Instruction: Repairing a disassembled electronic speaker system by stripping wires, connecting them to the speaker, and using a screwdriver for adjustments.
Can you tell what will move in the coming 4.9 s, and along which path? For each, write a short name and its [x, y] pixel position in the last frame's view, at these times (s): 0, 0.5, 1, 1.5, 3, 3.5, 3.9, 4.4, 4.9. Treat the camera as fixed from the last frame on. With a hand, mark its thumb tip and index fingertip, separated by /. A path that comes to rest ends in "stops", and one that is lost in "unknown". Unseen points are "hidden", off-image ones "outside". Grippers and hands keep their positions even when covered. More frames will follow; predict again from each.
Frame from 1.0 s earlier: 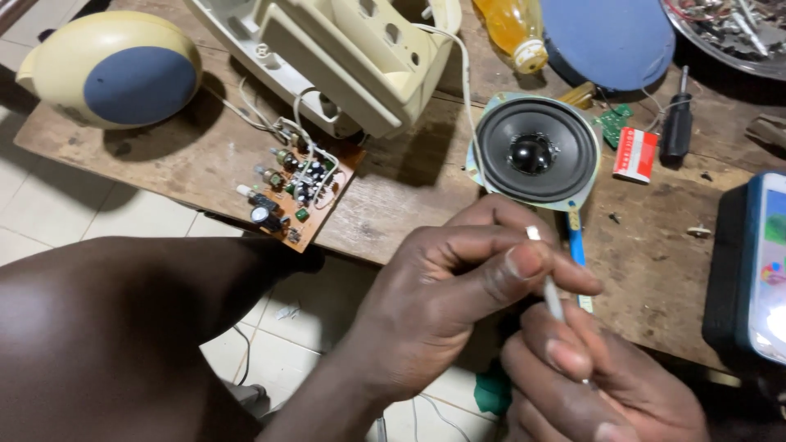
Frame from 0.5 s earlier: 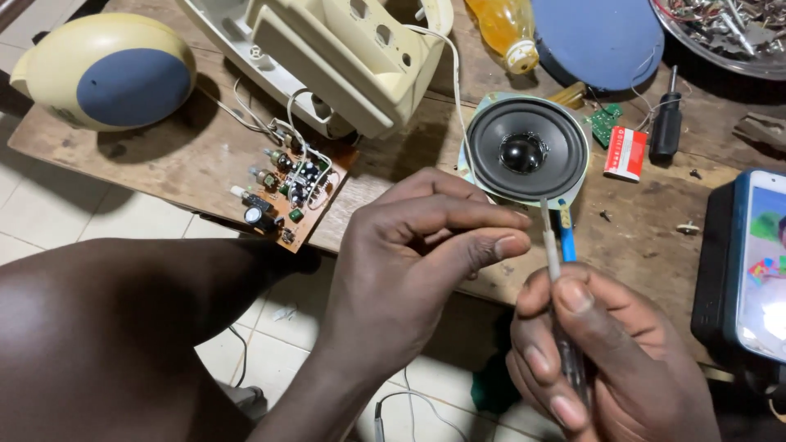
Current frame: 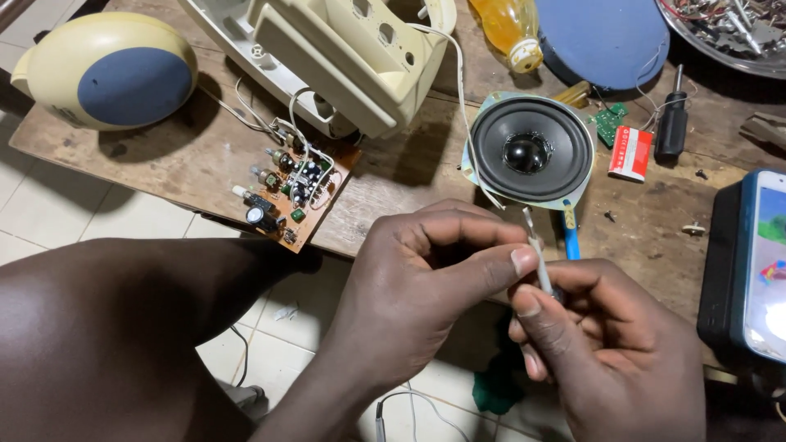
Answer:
slim tool with grey shaft and dark handle: [548, 286] [535, 296] [543, 275] [594, 288] [608, 272] [541, 297] [521, 306] [502, 313] [517, 314]
short thin bare wire: hidden hidden hidden [547, 262] [542, 261] [472, 259] [466, 257] [458, 255] [451, 253]
left hand: [528, 260]/[526, 246] [512, 262]/[505, 258] [457, 240]/[481, 252] [538, 257]/[489, 304] [535, 273]/[550, 266] [532, 247]/[550, 244] [524, 243]/[534, 260] [499, 226]/[505, 270] [440, 172]/[451, 233]
right hand: [522, 293]/[521, 286] [513, 304]/[506, 299] [524, 280]/[512, 282] [561, 276]/[529, 247] [559, 265]/[560, 263] [533, 274]/[502, 301] [525, 288]/[501, 317] [497, 305]/[472, 331] [512, 298]/[468, 301]

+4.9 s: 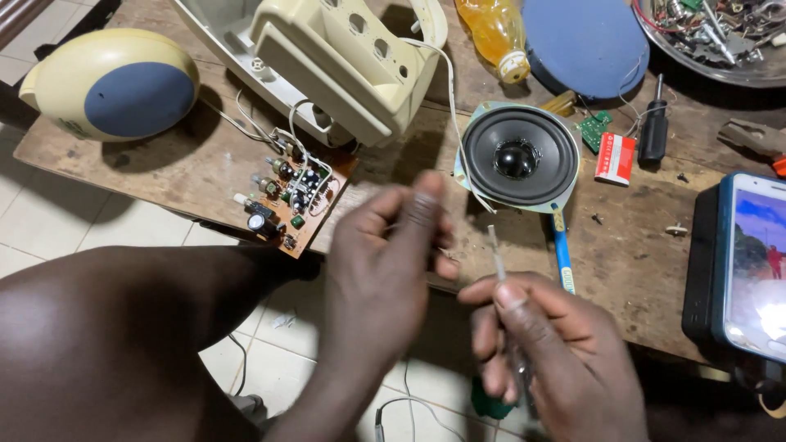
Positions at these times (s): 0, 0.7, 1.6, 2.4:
slim tool with grey shaft and dark handle: [508, 313] [546, 244] [577, 289] hidden
short thin bare wire: [445, 255] hidden hidden [564, 276]
left hand: [433, 179]/[445, 236] [521, 256]/[545, 252] [566, 298]/[583, 318] [547, 271]/[559, 288]
right hand: [504, 298]/[462, 302] [541, 274]/[550, 221] [595, 252]/[589, 319] [582, 277]/[566, 292]

